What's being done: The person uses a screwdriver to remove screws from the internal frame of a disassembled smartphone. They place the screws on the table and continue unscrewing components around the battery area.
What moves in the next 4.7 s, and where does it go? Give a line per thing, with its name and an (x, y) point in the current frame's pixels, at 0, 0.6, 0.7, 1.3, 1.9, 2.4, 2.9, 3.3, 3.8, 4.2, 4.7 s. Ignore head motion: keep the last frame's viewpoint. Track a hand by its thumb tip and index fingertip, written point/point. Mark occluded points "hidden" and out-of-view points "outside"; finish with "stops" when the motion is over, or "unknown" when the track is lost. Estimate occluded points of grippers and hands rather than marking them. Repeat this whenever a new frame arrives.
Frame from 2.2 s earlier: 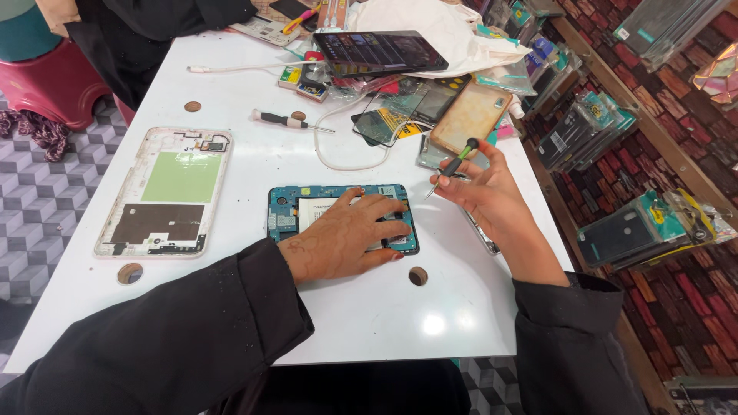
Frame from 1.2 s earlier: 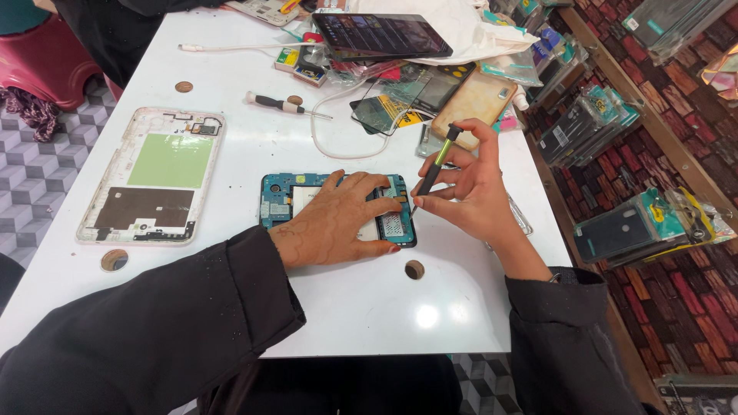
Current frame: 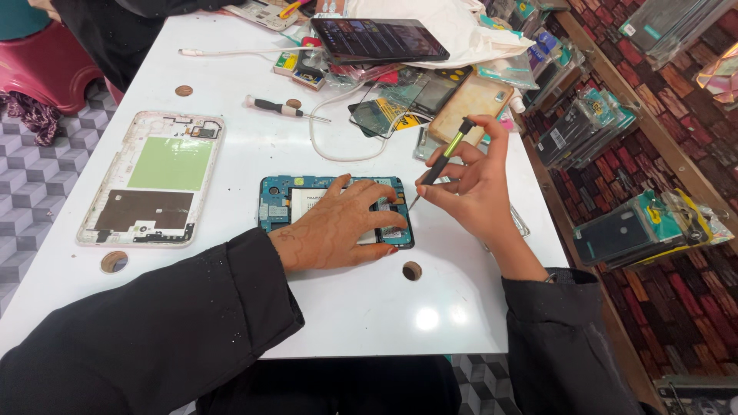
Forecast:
black and green precision screwdriver: (441, 163) (433, 170) (433, 170) (433, 179) (435, 186) stops
left hand: (388, 255)/(398, 234) (390, 258)/(394, 234) (391, 256)/(394, 234) (390, 255)/(394, 219) (393, 254)/(396, 217) (398, 250)/(397, 212) (397, 254)/(397, 209) (397, 253)/(399, 212) stops
right hand: (422, 190)/(467, 119) (419, 201)/(455, 126) (418, 202)/(453, 126) (427, 194)/(455, 147) (418, 200)/(454, 156) (422, 200)/(457, 160) (424, 201)/(452, 158) (419, 200)/(456, 153) (426, 201)/(452, 156) (427, 200)/(455, 154) (433, 199)/(458, 155)

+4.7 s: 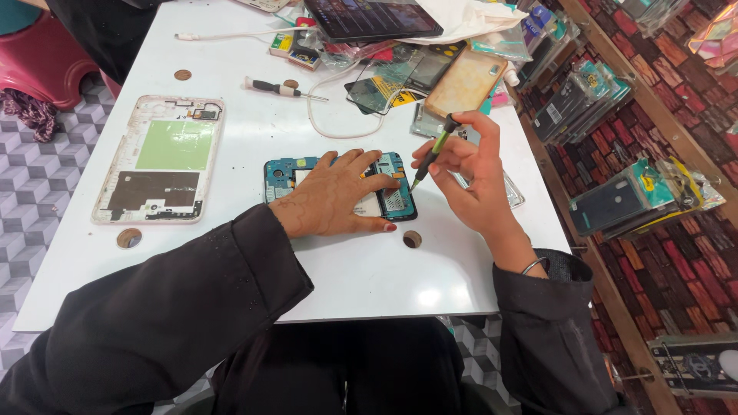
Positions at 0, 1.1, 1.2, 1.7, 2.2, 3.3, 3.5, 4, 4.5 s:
black and green precision screwdriver: (431, 154) (449, 143) (448, 143) (439, 148) (455, 140) (419, 177) (414, 174) (420, 151) (439, 142)
left hand: (392, 232)/(396, 189) (373, 193)/(378, 174) (326, 144)/(333, 137) (256, 133)/(260, 133) (304, 123)/(315, 112) (385, 174)/(389, 172) (382, 167)/(388, 168) (386, 176)/(397, 162) (375, 231)/(391, 192)
right hand: (430, 167)/(454, 120) (446, 143)/(476, 99) (444, 144)/(475, 99) (439, 146)/(465, 99) (451, 138)/(485, 91) (401, 171)/(414, 149) (407, 166)/(410, 145) (409, 150)/(418, 133) (415, 153)/(436, 130)

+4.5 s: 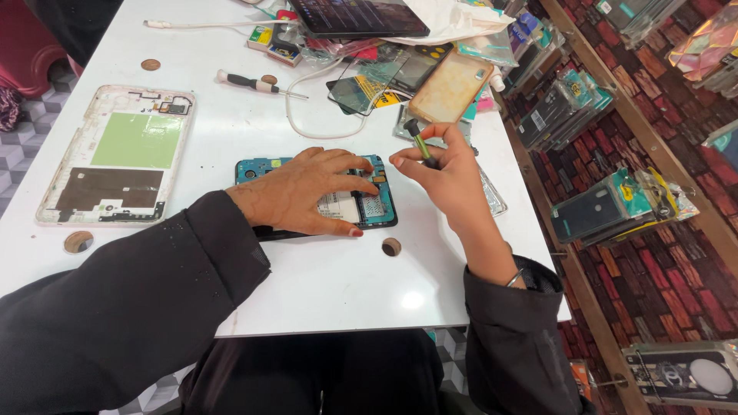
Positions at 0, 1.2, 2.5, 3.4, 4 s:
black and green precision screwdriver: (423, 149) (415, 167) (406, 169) (411, 168) (410, 172)
right hand: (398, 159)/(420, 136) (410, 178)/(412, 158) (394, 187)/(397, 165) (408, 184)/(410, 164) (405, 186)/(405, 164)

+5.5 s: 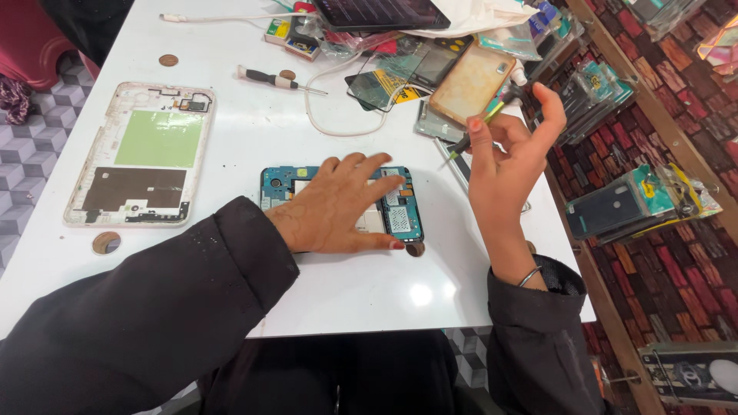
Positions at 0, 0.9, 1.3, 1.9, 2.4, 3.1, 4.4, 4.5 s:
black and green precision screwdriver: (479, 127) (433, 125) (391, 143) (378, 137) (308, 146) (314, 147) (303, 160) (303, 157)
opened phone with blue circuit board and white battery: (341, 207) (342, 209) (350, 212) (368, 211) stops
left hand: (398, 250)/(399, 180) (401, 232)/(395, 181) (299, 190)/(286, 165) (305, 195)/(304, 175) (292, 198)/(301, 174) (293, 198)/(301, 176) (295, 185)/(296, 165) (294, 185)/(291, 167)
right hand: (474, 118)/(529, 89) (432, 127)/(434, 114) (400, 130)/(397, 127) (360, 156)/(413, 107) (294, 187)/(329, 82) (298, 186)/(332, 85) (305, 181)/(311, 115) (307, 179)/(310, 114)

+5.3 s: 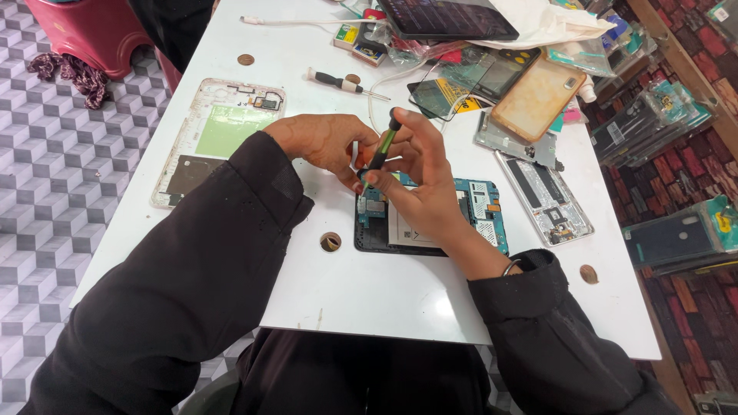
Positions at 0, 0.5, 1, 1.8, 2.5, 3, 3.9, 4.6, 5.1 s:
black and green precision screwdriver: (379, 156) (376, 158) (379, 151) (377, 159) (378, 153) (376, 164) (375, 161) (372, 165) (369, 170)
left hand: (353, 196)/(356, 171) (353, 199)/(356, 169) (352, 197)/(354, 168) (353, 201)/(363, 170) (352, 202)/(359, 167) (346, 214)/(349, 190) (351, 211)/(354, 195) (352, 211)/(353, 189) (346, 213)/(344, 190)
right hand: (370, 177)/(400, 111) (365, 182)/(390, 118) (371, 174)/(394, 109) (369, 177)/(391, 118) (372, 171)/(399, 112) (364, 182)/(390, 121) (365, 180)/(391, 124) (368, 180)/(385, 129) (358, 188)/(373, 139)

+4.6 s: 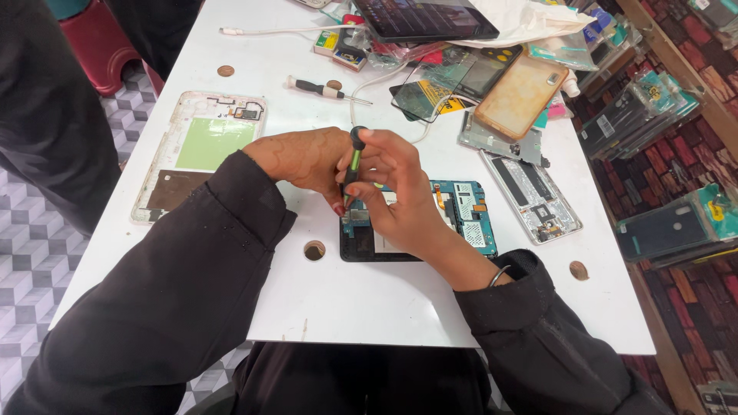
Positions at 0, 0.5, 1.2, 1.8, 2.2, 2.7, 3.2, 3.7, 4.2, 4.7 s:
black and green precision screwdriver: (353, 171) (350, 176) (348, 181) (370, 161) (378, 154) (401, 136) (383, 147) (370, 161) (363, 166) (360, 168)
left hand: (339, 216)/(340, 195) (333, 219)/(331, 196) (338, 213)/(343, 195) (338, 209)/(349, 205) (336, 213)/(348, 207) (338, 197)/(346, 194) (288, 135)/(298, 131) (324, 157)/(327, 145) (339, 205)/(336, 191) (339, 204)/(337, 192)
right hand: (351, 186)/(363, 134) (340, 194)/(352, 144) (340, 200)/(346, 153) (370, 175)/(391, 111) (382, 170)/(406, 108) (390, 149)/(442, 91) (389, 166)/(410, 92) (371, 180)/(388, 106) (366, 186)/(378, 115) (362, 185)/(372, 117)

